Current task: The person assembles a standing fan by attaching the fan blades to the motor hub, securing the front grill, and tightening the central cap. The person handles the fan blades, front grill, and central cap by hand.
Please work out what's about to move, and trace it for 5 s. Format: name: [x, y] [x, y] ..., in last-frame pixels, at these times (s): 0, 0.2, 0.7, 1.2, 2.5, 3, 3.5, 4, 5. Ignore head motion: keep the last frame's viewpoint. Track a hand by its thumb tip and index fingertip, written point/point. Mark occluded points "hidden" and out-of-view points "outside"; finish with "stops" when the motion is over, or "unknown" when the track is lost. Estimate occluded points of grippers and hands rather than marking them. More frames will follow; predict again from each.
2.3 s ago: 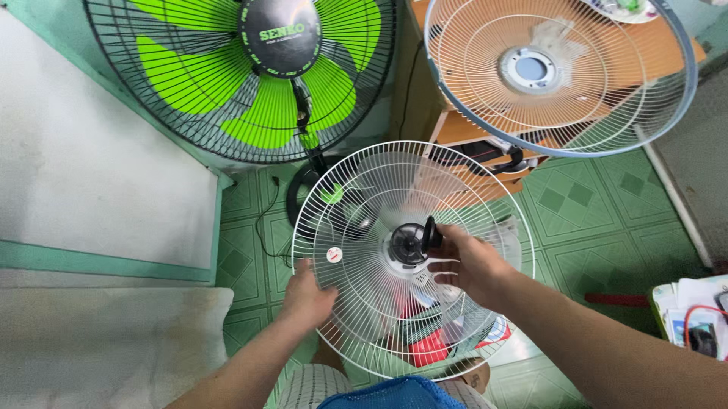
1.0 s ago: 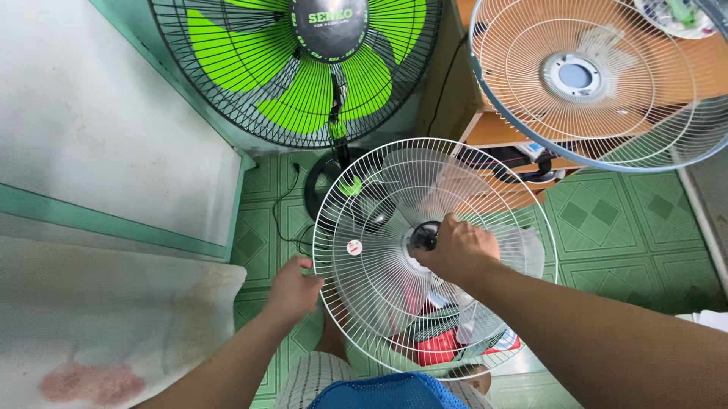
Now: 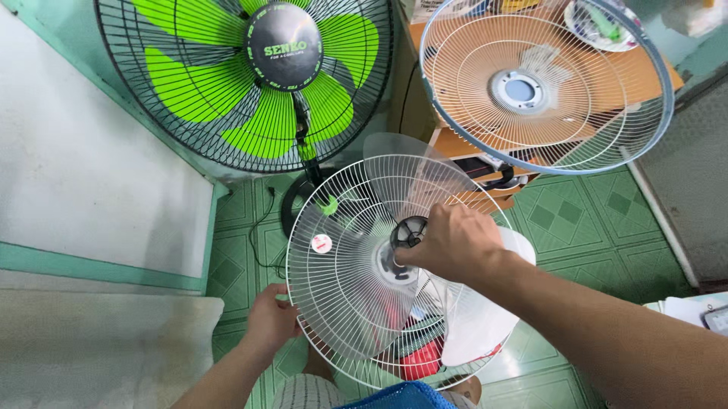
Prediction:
translucent grey fan blade: [412, 235] [417, 226] [443, 206] [455, 185] [546, 76] [531, 82] [524, 81] stops
black central blade cap: hidden hidden [484, 227] [485, 225] [569, 79] [536, 84] [496, 90] stops
left hand: [300, 308]/[296, 294] [298, 306]/[295, 294] [282, 299]/[279, 286] [377, 253]/[385, 259] [305, 319]/[293, 307] [307, 320]/[301, 311] [305, 318]/[301, 311] [308, 323]/[304, 307] [315, 330]/[312, 309]
right hand: [400, 259]/[444, 245] [413, 239]/[454, 242] [460, 195]/[435, 209] [493, 172]/[448, 185] [528, 76]/[560, 76] [527, 59]/[532, 51] [525, 97]/[538, 79] [409, 277]/[417, 281] [392, 264]/[419, 265]

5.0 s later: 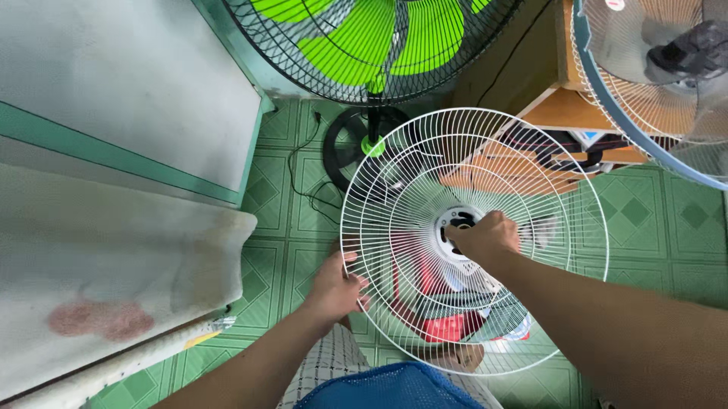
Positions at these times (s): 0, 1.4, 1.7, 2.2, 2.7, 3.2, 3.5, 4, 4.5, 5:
white wire rear fan grille: [466, 236] [465, 236] [474, 237] [465, 237] [466, 229] [484, 234] [476, 233] [468, 250] [629, 133] outside
black star-shaped locking nut: [460, 228] [465, 231] [474, 233] [516, 223] [563, 306] [605, 332] [556, 298] [618, 321] outside outside
left hand: [357, 278]/[356, 255] [360, 275]/[355, 252] [365, 273]/[360, 254] [364, 281]/[363, 256] [363, 278]/[363, 249] [371, 293]/[368, 261] [365, 308]/[361, 276] [371, 397]/[355, 348] [470, 323]/[448, 249] [611, 114]/[598, 86]
right hand: [451, 233]/[479, 240] [470, 219]/[485, 210] [458, 260]/[484, 216] [501, 240]/[523, 213] [584, 304]/[543, 281] [620, 304]/[574, 300] [561, 270]/[533, 270] [600, 351]/[592, 287] outside outside

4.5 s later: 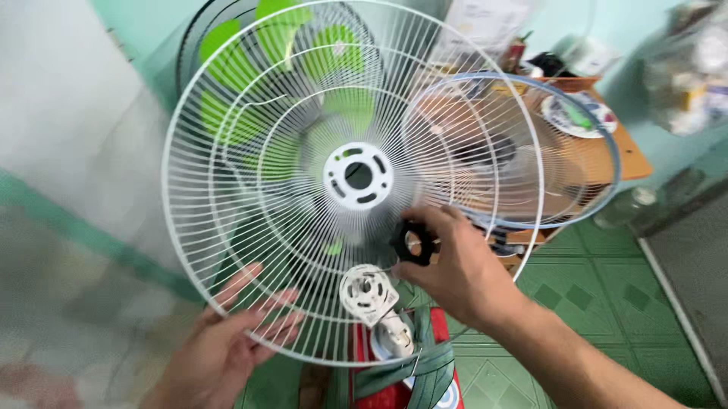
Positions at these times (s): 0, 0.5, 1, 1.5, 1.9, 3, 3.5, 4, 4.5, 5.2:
white wire rear fan grille: [358, 176] [477, 133] [494, 130] [492, 142] [473, 142] [473, 142] [473, 142] [473, 142] [474, 141] [487, 117]
black star-shaped locking nut: [415, 242] [509, 164] [508, 176] [488, 178] [488, 178] [488, 178] [477, 169] [496, 155] [443, 213] [482, 274]
left hand: [259, 307]/[261, 264] [394, 177]/[396, 164] [439, 156]/[442, 155] [425, 157]/[427, 167] [382, 204]/[389, 203] [311, 257]/[320, 256] [273, 214]/[285, 215] [302, 226]/[313, 228] [408, 141]/[403, 161] [402, 152]/[411, 156]
right hand: [401, 273]/[409, 217] [490, 182]/[516, 154] [495, 193]/[520, 172] [523, 168]/[536, 160] [495, 260]/[490, 267] [461, 246]/[453, 249] [463, 167]/[487, 140] [470, 160]/[494, 148] [447, 191]/[441, 196] [505, 251]/[480, 259]

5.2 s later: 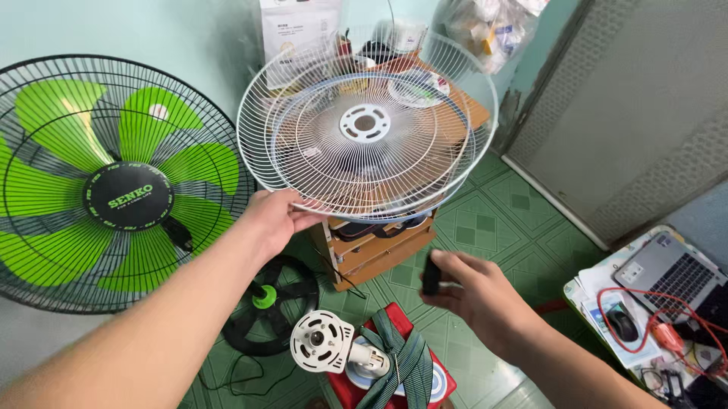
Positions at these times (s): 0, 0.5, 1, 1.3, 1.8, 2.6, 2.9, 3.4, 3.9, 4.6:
white wire rear fan grille: [364, 123] [320, 231] [300, 332] [306, 341] [318, 339] [318, 335] [317, 336] [317, 340] [325, 342] [324, 339]
black star-shaped locking nut: [432, 276] [477, 305] [458, 311] [465, 325] [486, 348] [495, 351] [498, 349] [492, 347] [443, 323] [322, 339]
left hand: [302, 196]/[313, 193] [226, 373]/[226, 357] outside outside outside outside outside outside outside outside
right hand: [443, 253]/[425, 265] [476, 287]/[468, 302] [451, 295]/[452, 307] [455, 309]/[461, 322] [475, 330]/[481, 345] [482, 333]/[489, 349] [484, 332]/[491, 348] [480, 330]/[486, 344] [424, 314]/[431, 311] [317, 363]/[314, 324]

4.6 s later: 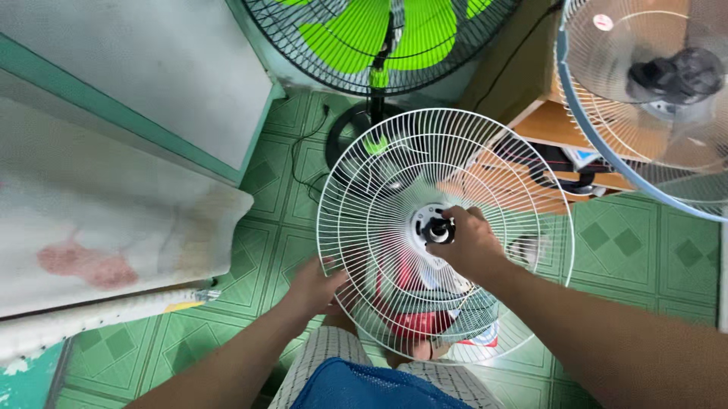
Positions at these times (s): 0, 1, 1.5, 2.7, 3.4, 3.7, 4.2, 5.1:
right hand: [430, 250]/[447, 216] [438, 257]/[429, 213] [436, 252]/[433, 214] [426, 251]/[447, 205] [417, 250]/[439, 187] [432, 251]/[458, 201] [441, 243]/[467, 197] [450, 254]/[467, 234]

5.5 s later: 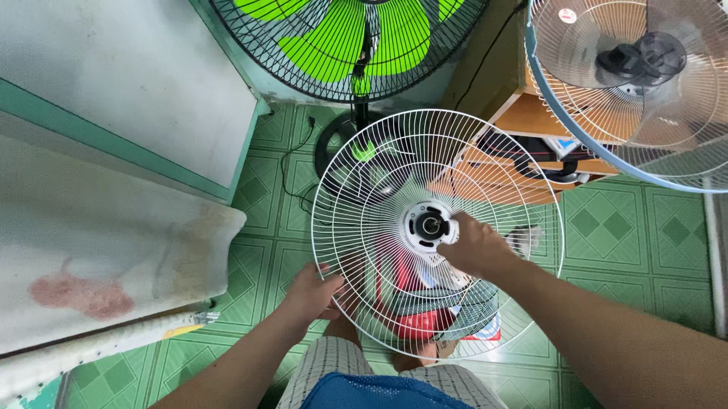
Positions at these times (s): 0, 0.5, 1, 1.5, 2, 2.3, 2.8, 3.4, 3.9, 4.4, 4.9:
translucent grey fan blade: [659, 58] [659, 58] [659, 58] [659, 58] [659, 58] [659, 58] [659, 58] [659, 58] [659, 58] [659, 58] [639, 64]
black central blade cap: [618, 61] [618, 61] [618, 61] [618, 61] [618, 61] [618, 61] [618, 61] [618, 61] [620, 64] [631, 77] [568, 133]
left hand: [340, 278]/[328, 267] [338, 278]/[328, 268] [338, 277]/[329, 269] [338, 277]/[329, 268] [335, 276]/[325, 267] [335, 276]/[326, 266] [337, 274]/[323, 266] [331, 274]/[319, 265] [317, 271]/[299, 262] [316, 272]/[296, 263] [312, 279]/[295, 271]
right hand: [439, 250]/[454, 222] [449, 257]/[462, 229] [449, 250]/[457, 224] [444, 243]/[453, 209] [452, 246]/[451, 224] [442, 248]/[443, 217] [438, 251]/[442, 214] [519, 154]/[502, 150] [618, 74]/[641, 55] [635, 76]/[670, 59] [623, 83]/[682, 64]

